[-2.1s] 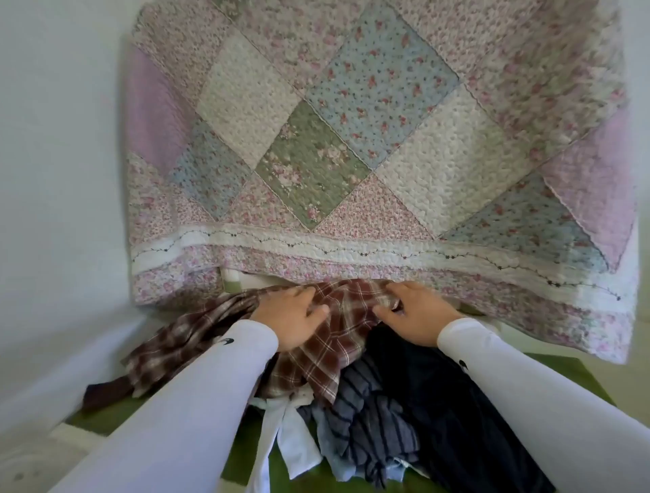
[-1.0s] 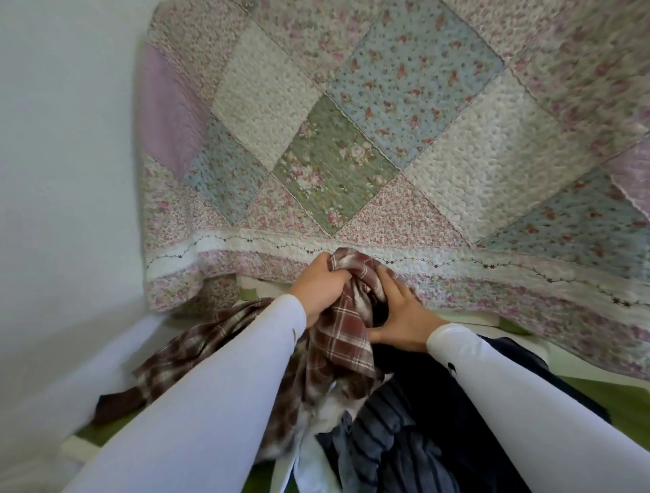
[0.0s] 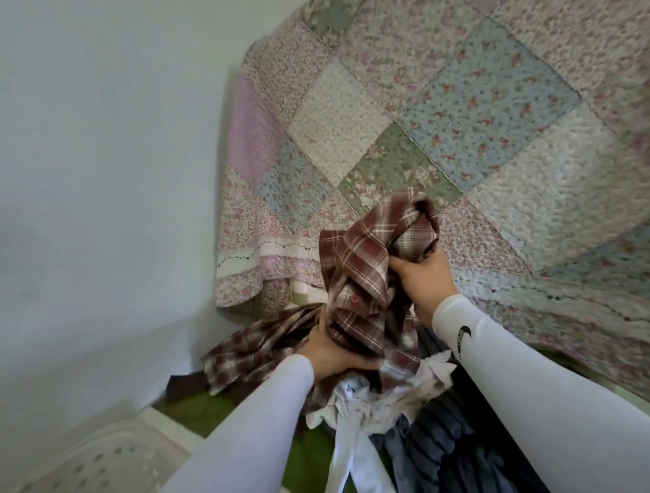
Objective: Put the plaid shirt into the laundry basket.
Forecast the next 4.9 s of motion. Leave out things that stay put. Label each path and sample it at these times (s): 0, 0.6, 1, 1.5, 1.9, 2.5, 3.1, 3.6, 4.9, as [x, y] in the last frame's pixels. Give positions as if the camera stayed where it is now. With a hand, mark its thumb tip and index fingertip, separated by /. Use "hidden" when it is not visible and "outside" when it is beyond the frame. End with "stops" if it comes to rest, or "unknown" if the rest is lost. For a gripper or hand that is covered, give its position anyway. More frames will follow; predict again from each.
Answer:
brown plaid shirt: [371, 285] [377, 298] [343, 295] [333, 304] [323, 271] [365, 275] [342, 293] [241, 323] outside
left hand: [380, 367]/[346, 316] [341, 319]/[336, 303] [316, 270]/[317, 242] [307, 318]/[313, 277] [313, 360]/[272, 306] [312, 337]/[309, 343] [279, 260]/[291, 251] [269, 279]/[231, 235] outside
right hand: [378, 259]/[395, 234] [391, 279]/[379, 276] [369, 284]/[334, 313] [354, 268]/[335, 274] [339, 227]/[326, 238] [391, 231]/[359, 244] [378, 287]/[371, 289] [252, 279]/[248, 284] outside

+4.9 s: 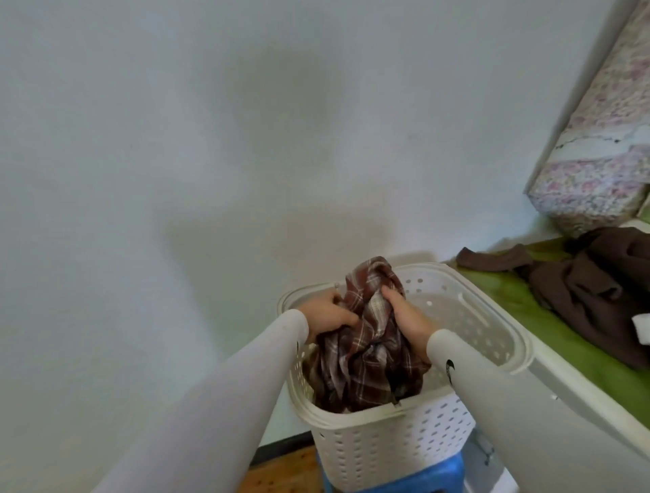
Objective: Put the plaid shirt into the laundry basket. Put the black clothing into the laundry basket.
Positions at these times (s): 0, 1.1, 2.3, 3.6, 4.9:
brown plaid shirt: [366, 346] [376, 387] stops
left hand: [361, 329]/[354, 311] [495, 265]/[474, 246] outside unknown
right hand: [377, 283]/[366, 304] [612, 268]/[610, 277] unknown

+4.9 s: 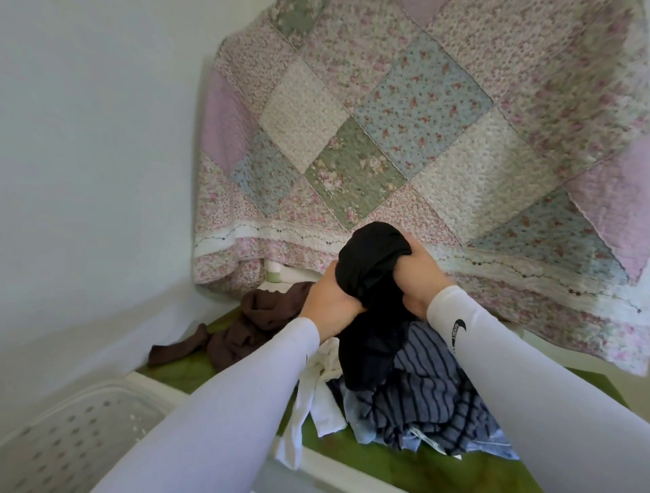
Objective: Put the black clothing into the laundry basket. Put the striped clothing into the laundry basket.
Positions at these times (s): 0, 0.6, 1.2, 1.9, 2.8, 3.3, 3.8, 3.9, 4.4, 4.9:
black garment: [371, 295] [241, 281] [76, 393] [73, 453] outside outside outside outside outside hidden
gray striped garment: [427, 391] [427, 391] [427, 391] [427, 391] [427, 391] [427, 391] [427, 391] [427, 391] [427, 391] [440, 382]
left hand: [373, 296]/[364, 269] [243, 283]/[238, 256] [54, 413]/[62, 368] [44, 477]/[23, 431] [74, 444]/[72, 417] [160, 339]/[156, 327] [284, 323]/[274, 307] [301, 323]/[292, 307] [388, 350]/[366, 335] [397, 344]/[393, 338]
right hand: [380, 256]/[375, 232] [297, 275]/[258, 293] [77, 326]/[54, 357] [45, 394]/[50, 419] [99, 377]/[90, 398] [210, 302]/[211, 318] [358, 305]/[371, 306] [371, 307]/[383, 308] [402, 326]/[407, 320] [398, 351]/[407, 317]

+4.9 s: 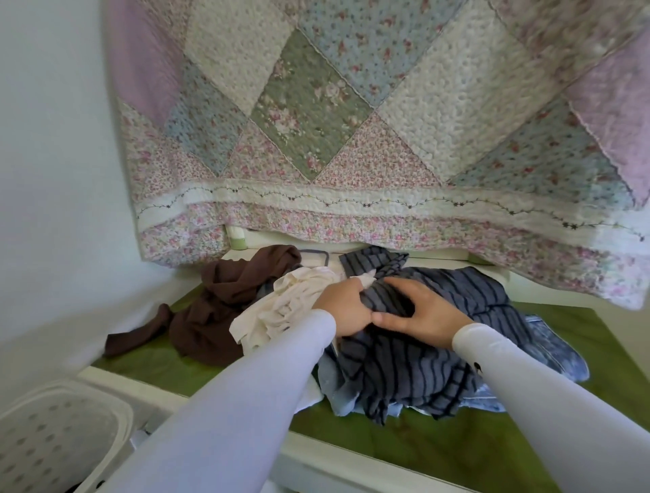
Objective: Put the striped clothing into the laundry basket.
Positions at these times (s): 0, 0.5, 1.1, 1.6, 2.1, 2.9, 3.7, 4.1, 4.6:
gray striped garment: [421, 346] [428, 317] [399, 227] [385, 251] [369, 186] [315, 176] [292, 211] [242, 248] [45, 331]
left hand: [371, 307]/[368, 300] [411, 240]/[418, 231] [382, 178]/[353, 172] [379, 244]/[377, 215] [331, 169]/[323, 149] [261, 157]/[281, 151] [249, 219]/[226, 185] [234, 277]/[208, 228] [38, 353]/outside
right hand: [371, 316]/[383, 274] [399, 325]/[431, 246] [418, 217]/[405, 172] [395, 227]/[380, 182] [396, 263]/[430, 180] [304, 273]/[321, 258] [361, 197]/[335, 189] [271, 177]/[282, 189] [75, 252]/[149, 237]

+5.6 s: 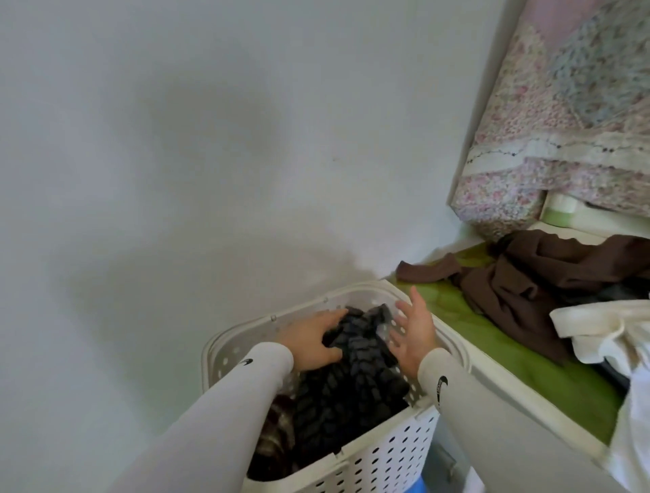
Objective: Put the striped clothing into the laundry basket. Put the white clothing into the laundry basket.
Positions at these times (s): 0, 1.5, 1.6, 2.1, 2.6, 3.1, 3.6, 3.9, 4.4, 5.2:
white long-sleeved garment: outside outside outside outside hidden hidden hidden outside outside [581, 254]
left hand: [341, 349]/[345, 305] outside outside outside outside outside outside outside outside/[634, 146] [523, 214]/[531, 228]
right hand: [406, 290]/[389, 302] outside outside outside outside outside outside outside outside [601, 191]/[515, 215]

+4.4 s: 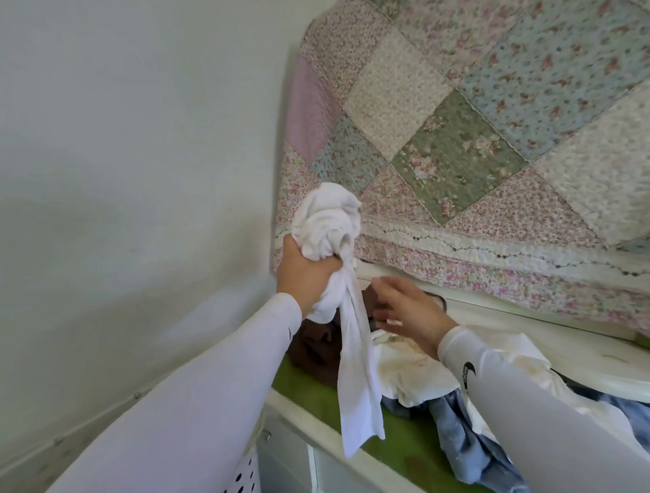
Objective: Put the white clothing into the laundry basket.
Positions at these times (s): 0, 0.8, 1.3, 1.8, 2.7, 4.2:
white long-sleeved garment: [330, 249] [244, 322] [101, 317] [94, 310] [20, 429] outside
left hand: [345, 255]/[311, 236] [246, 290]/[265, 297] [114, 276]/[143, 281] [99, 273]/[130, 273] [63, 389]/[72, 386] [111, 403]/[112, 391]
right hand: [372, 282]/[373, 283] [284, 270]/[256, 289] [146, 265]/[115, 287] [144, 272]/[111, 296] [137, 354]/[99, 390] [148, 387]/[164, 388]

